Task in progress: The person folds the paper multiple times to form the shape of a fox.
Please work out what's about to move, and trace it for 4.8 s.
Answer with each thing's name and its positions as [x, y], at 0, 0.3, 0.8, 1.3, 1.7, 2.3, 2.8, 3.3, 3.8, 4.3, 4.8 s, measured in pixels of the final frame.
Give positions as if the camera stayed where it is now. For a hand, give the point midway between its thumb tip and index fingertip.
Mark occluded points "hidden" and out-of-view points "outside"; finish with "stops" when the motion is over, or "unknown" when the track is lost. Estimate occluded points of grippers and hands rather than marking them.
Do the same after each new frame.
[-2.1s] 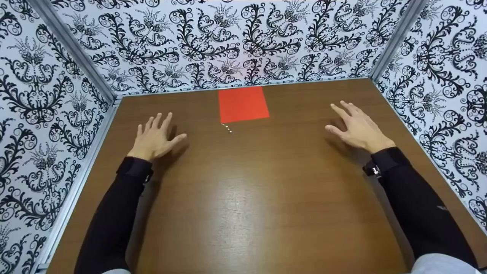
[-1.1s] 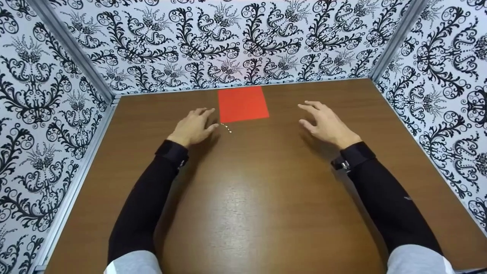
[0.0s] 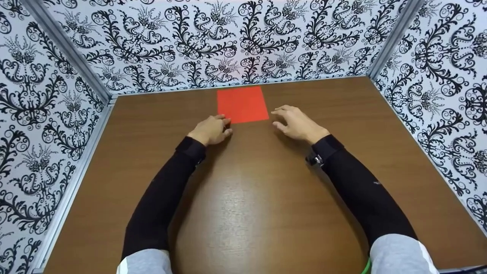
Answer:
red origami paper: [243, 105] [245, 111] [246, 121] [245, 126] [246, 129] [246, 139] [245, 142] [245, 142] [251, 148] [255, 151] [254, 151]
left hand: [232, 126] [233, 132] [232, 142] [232, 150] [234, 150] [240, 140] [239, 140] [240, 142] [245, 148] [249, 153] [249, 153]
right hand: [274, 120] [273, 127] [272, 136] [271, 142] [271, 147] [272, 156] stops

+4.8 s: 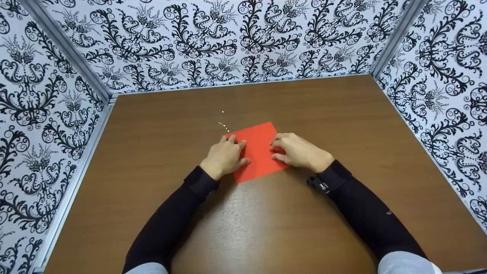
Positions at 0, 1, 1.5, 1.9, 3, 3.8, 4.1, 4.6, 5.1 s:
left hand: [249, 153] [248, 158] [244, 149] [242, 148] [233, 137] [233, 128] [233, 127] [232, 121] [242, 133]
right hand: [273, 156] [273, 158] [270, 162] [268, 165] stops

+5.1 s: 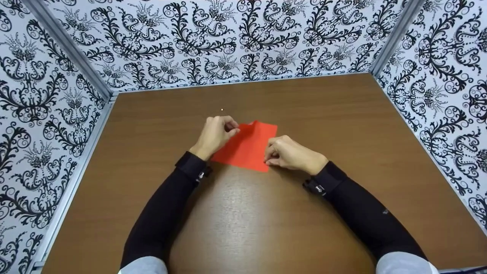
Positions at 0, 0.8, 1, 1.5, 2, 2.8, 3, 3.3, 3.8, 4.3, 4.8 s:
red origami paper: [247, 145] [255, 147] stops
left hand: [240, 131] [251, 155] [253, 159] [256, 164] [259, 169] [261, 170] stops

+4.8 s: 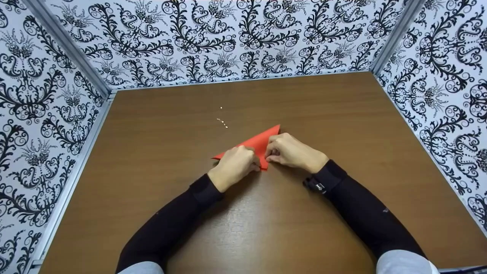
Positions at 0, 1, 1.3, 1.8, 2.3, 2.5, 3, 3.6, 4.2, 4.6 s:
right hand: [268, 161] [268, 162] [268, 161] [268, 161] [267, 155] [263, 147] [250, 144] [247, 143] stops

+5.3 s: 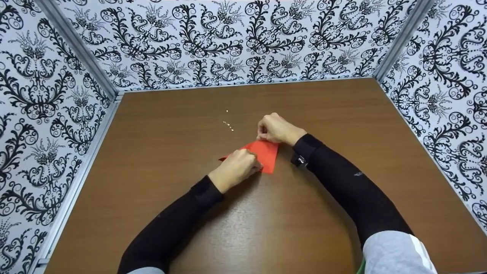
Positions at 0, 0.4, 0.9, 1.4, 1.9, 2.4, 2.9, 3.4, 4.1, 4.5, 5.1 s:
left hand: [261, 172] [261, 171] [262, 171] [262, 171] [261, 171] [262, 172] [260, 173] [260, 173] [254, 162] [253, 157] [255, 155]
right hand: [260, 140] [266, 137] [273, 134] [281, 130] [288, 126] [282, 125] [268, 148] [268, 156] stops

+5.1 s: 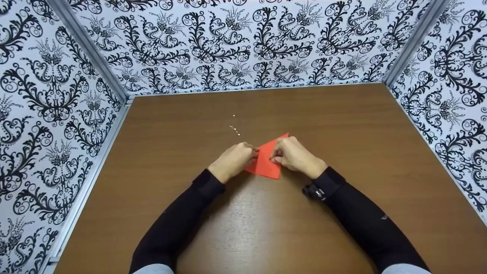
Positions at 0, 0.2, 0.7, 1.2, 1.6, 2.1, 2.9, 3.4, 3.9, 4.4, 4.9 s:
left hand: [260, 160] [259, 160] [248, 163] [239, 167] [235, 167] [231, 168] [227, 170] [223, 171] [218, 173] [215, 169] [246, 167]

